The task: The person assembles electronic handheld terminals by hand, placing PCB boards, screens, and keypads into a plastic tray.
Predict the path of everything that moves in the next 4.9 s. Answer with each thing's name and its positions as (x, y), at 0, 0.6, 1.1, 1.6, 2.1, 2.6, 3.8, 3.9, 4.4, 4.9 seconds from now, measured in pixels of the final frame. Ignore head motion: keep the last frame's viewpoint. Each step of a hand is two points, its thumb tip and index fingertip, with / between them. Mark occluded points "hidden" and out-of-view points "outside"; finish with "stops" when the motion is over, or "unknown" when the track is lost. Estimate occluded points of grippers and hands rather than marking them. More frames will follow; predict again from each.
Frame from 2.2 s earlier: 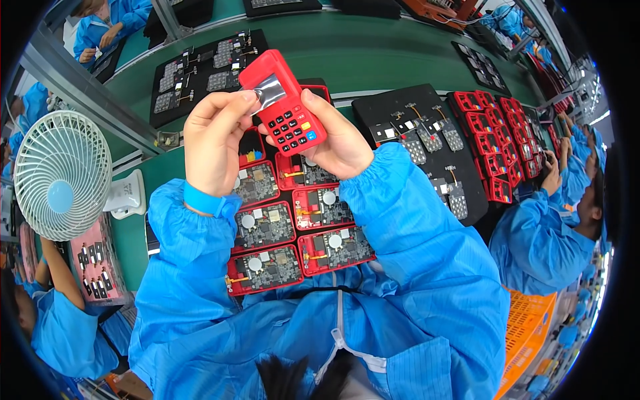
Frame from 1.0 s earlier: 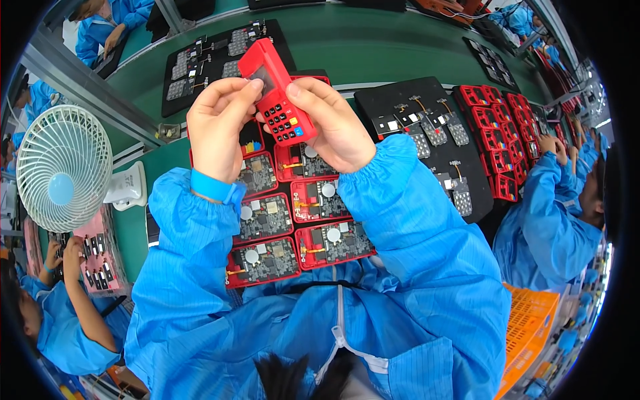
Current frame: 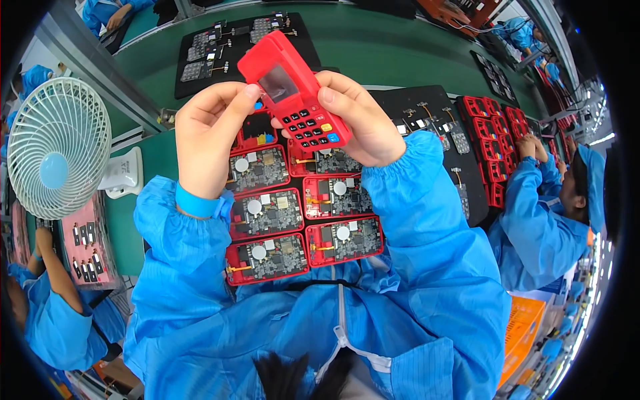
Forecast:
red terminal housing with keypad: (294, 92) (294, 93) (292, 94) (290, 96) (293, 95) (292, 99) (311, 98) (312, 119) (302, 124) (302, 124)
circuit board with screen: (463, 198) (463, 198) (463, 198) (463, 198) (463, 198) (463, 198) hidden hidden hidden (446, 183)
left hand: (251, 92)/(255, 93) (261, 97)/(256, 94) (261, 95)/(254, 91) (263, 94)/(254, 81) (260, 98)/(256, 87) (259, 103)/(258, 92) (182, 96)/(179, 80) (174, 107)/(176, 89) (190, 103)/(193, 90) (171, 108)/(193, 81)
right hand: (318, 88)/(298, 93) (320, 97)/(307, 100) (322, 94)/(308, 98) (323, 94)/(301, 93) (325, 94)/(309, 96) (324, 97)/(310, 99) (323, 133)/(326, 115) (332, 139)/(331, 122) (331, 148)/(319, 99) (446, 185)/(461, 176)

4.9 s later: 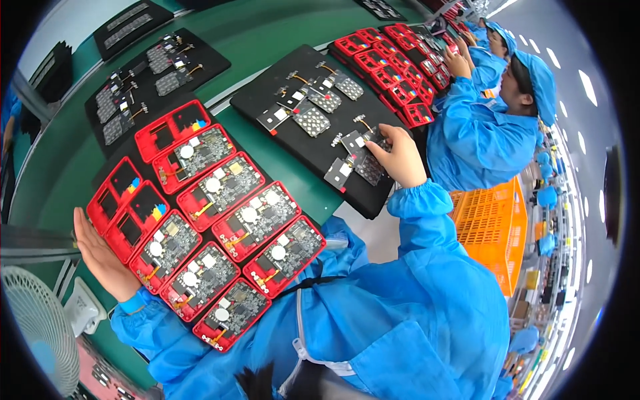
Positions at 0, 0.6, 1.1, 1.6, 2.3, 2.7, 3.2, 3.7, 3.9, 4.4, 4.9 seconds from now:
red terminal housing with keypad: (114, 194) (114, 194) (114, 194) (114, 194) (114, 194) (114, 202) (114, 202) (113, 202) (113, 202) (117, 194) (94, 194)
circuit board with screen: (368, 144) (366, 147) (127, 171) (60, 215) (88, 222) (90, 235) (91, 237) (89, 235) (93, 229) (100, 214) (80, 211)
clear screen film with red tab: (354, 143) (258, 135) (124, 140) (65, 179) (125, 165) (111, 189) (104, 193) (104, 200) (106, 195) (110, 161) (104, 176)
left hand: (76, 249)/(72, 216) (71, 254)/(69, 217) (72, 216)/(55, 197) (38, 215)/(36, 212) (60, 259)/(51, 240) (85, 243)/(81, 232) (89, 245)/(83, 234) (89, 245)/(83, 234) (88, 245)/(83, 234) (92, 241)/(86, 229) (61, 238)/(51, 226)
right hand: (370, 145)/(381, 126) (358, 158)/(361, 121) (119, 114)/(116, 118) (52, 181)/(58, 181) (97, 229)/(84, 210) (99, 235)/(83, 225) (99, 239)/(82, 237) (97, 238)/(76, 236) (100, 227)/(76, 232) (105, 219)/(95, 210) (92, 234)/(70, 219)

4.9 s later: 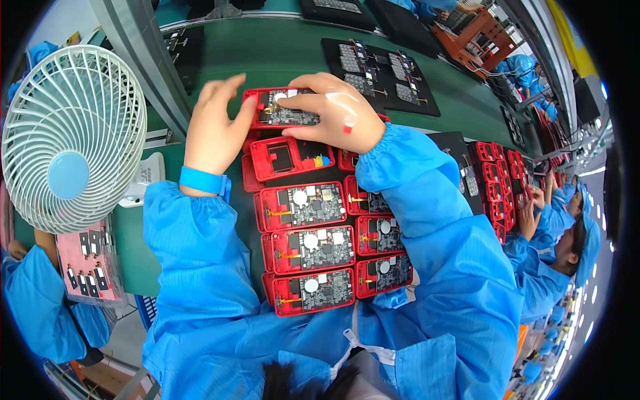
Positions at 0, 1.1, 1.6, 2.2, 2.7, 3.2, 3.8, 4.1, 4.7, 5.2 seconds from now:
red terminal housing with keypad: (283, 108) (295, 76) (292, 74) (303, 117) (290, 119) stops
circuit board with screen: hidden hidden hidden hidden hidden (442, 229) (449, 215) (396, 162) (332, 127) (326, 136)
clear screen film with red tab: (342, 110) (281, 68) (278, 68) hidden hidden hidden hidden hidden hidden hidden
clear screen film with red tab: hidden hidden hidden hidden hidden (430, 229) (450, 201) (389, 135) (335, 78) (375, 145)
left hand: (253, 104)/(247, 86) (263, 76)/(262, 65) (262, 72)/(234, 62) (302, 117)/(303, 88) (261, 104)/(264, 87) (270, 99)/(270, 89) (282, 99)/(282, 85) (360, 161)/(372, 135) (322, 104)/(327, 94) (302, 136)/(311, 111)
right hand: (293, 132)/(285, 103) (321, 65)/(289, 75) (307, 79)/(288, 81) (313, 127)/(303, 113) (396, 141)/(390, 122) (447, 233)/(456, 225) (452, 205)/(457, 195) (414, 130)/(385, 127) (308, 144)/(310, 105) (309, 158)/(311, 127)

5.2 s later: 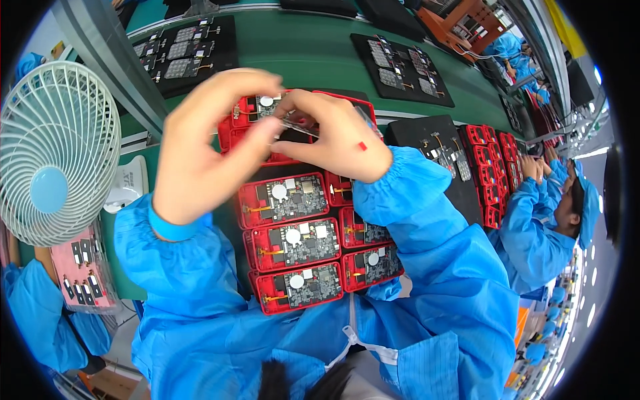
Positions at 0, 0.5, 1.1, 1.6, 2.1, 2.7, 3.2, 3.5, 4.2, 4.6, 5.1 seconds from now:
red terminal housing with keypad: (275, 148) (263, 145) (257, 148) (259, 149) (259, 150) (291, 110) (326, 70) (319, 75) (307, 80) (298, 149) (322, 138)
circuit board with screen: (298, 124) (263, 149) (250, 157) (255, 152) (261, 153) hidden hidden hidden hidden (302, 149) (317, 140)
clear screen film with red tab: (354, 130) (319, 144) (306, 152) (316, 137) (329, 150) (325, 157) (295, 65) (307, 69) (291, 71) hidden hidden
left hand: (264, 127)/(271, 97) (227, 151)/(216, 166) (227, 155)/(217, 166) (227, 157)/(217, 169) (225, 153)/(218, 163) (305, 142)/(309, 115) (265, 76)/(268, 63) (275, 75)/(279, 63) (271, 73)/(241, 51) (204, 46)/(207, 32) (246, 49)/(247, 39)
right hand: (280, 149)/(281, 115) (268, 159)/(257, 139) (256, 163)/(244, 146) (264, 159)/(235, 118) (270, 169)/(265, 143) (274, 153)/(277, 144) (358, 58)/(312, 65) (352, 64)/(306, 72) (331, 79)/(297, 88) (307, 167)/(298, 138) (453, 161)/(462, 152)

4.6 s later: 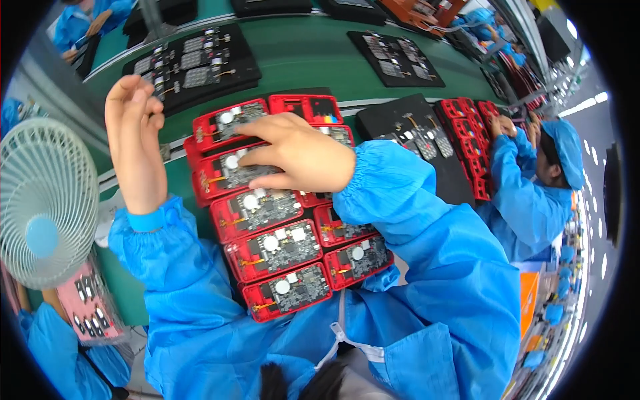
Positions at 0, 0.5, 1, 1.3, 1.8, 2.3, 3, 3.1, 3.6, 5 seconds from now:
red terminal housing with keypad: (240, 170) (260, 154) stops
red terminal housing with keypad: (305, 109) (305, 109) (305, 109) (305, 109) (305, 109) (305, 109) (305, 109) (305, 109) (305, 109) (269, 112)
circuit board with screen: (441, 141) (436, 132) (429, 126) (377, 113) (287, 111) (306, 104) (319, 100) (314, 99) (305, 103) (356, 92)
clear screen film with red tab: hidden hidden hidden (353, 94) (254, 95) (309, 134) (369, 89) (364, 87) (353, 90) (344, 102)
left hand: (131, 97)/(135, 79) (175, 84)/(177, 71) (190, 82)/(193, 72) (273, 129)/(273, 104) (227, 104)/(226, 91) (285, 156)/(296, 144) (279, 150)/(275, 113) (279, 152)/(274, 117) (274, 152)/(273, 118) (345, 110)/(345, 80)
right hand: (261, 182)/(247, 155) (430, 139)/(438, 128) (425, 129)/(432, 120) (379, 100)/(362, 75) (277, 105)/(276, 64) (231, 175)/(220, 158) (320, 113)/(311, 94) (315, 113)/(305, 95) (309, 114)/(292, 98) (316, 116)/(312, 102)

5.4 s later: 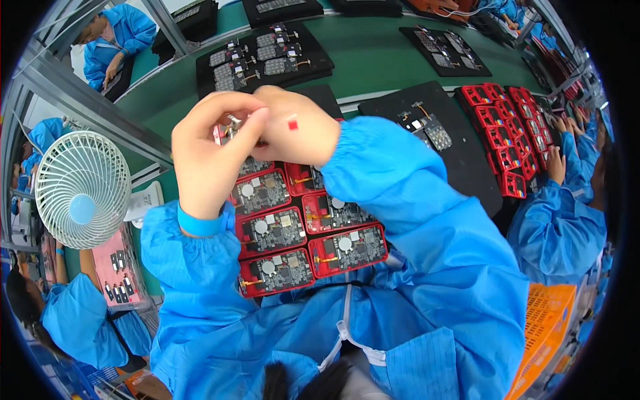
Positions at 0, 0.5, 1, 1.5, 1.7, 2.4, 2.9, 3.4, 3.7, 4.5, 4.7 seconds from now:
red terminal housing with keypad: (305, 176) (305, 176) (305, 176) (305, 176) (305, 176) (305, 176) (268, 158) (205, 89) (212, 95) (174, 89) (165, 103)
red terminal housing with keypad: (252, 165) (252, 165) (252, 165) (252, 165) (252, 165) (252, 165) (215, 129) (185, 68) (192, 73) (173, 70) (169, 75)
red terminal housing with keypad: (258, 191) (258, 191) (258, 191) (258, 191) (258, 191) (258, 191) (215, 164) (178, 85) (184, 89) (170, 82) (163, 85)
red terminal housing with keypad: (232, 132) (269, 85) (265, 92) (265, 93) (255, 83) (303, 104) (307, 94) (265, 63) (267, 69) (252, 59) (267, 61)
circuit board with screen: (254, 165) (254, 165) (254, 165) (254, 165) (254, 165) (254, 165) (221, 126) (188, 67) (195, 72) (175, 69) (171, 74)
circuit board with screen: (263, 190) (263, 190) (263, 190) (263, 190) (263, 190) (263, 190) (224, 161) (182, 85) (189, 88) (174, 82) (166, 84)
circuit board with screen: (232, 128) hidden hidden hidden (265, 82) (306, 104) (313, 93) (265, 64) (268, 69) (249, 61) (263, 63)
black tray of red housings: (300, 208) (300, 208) (300, 208) (300, 208) (300, 208) (300, 208) (242, 198) (183, 106) (190, 110) (165, 100) (153, 108)
clear screen film with red tab: (288, 112) (252, 84) (247, 83) (248, 82) hidden hidden hidden hidden hidden hidden hidden
left hand: (258, 114)/(257, 104) (221, 93)/(225, 83) (227, 94)/(225, 83) (220, 91)/(207, 76) (158, 130)/(159, 110) (283, 314)/(295, 297) (256, 276)/(273, 278) (175, 165)/(188, 171) (171, 162)/(184, 163) (166, 134)/(171, 146) (157, 118)/(163, 127)
right hand: (252, 144)/(249, 122) (300, 70)/(262, 81) (292, 80)/(258, 92) (290, 84)/(261, 97) (284, 96)/(275, 82) (299, 92)/(296, 90) (285, 76)/(286, 80) (251, 48)/(255, 50) (254, 57)/(257, 59) (267, 41)/(272, 43) (286, 36)/(288, 40)

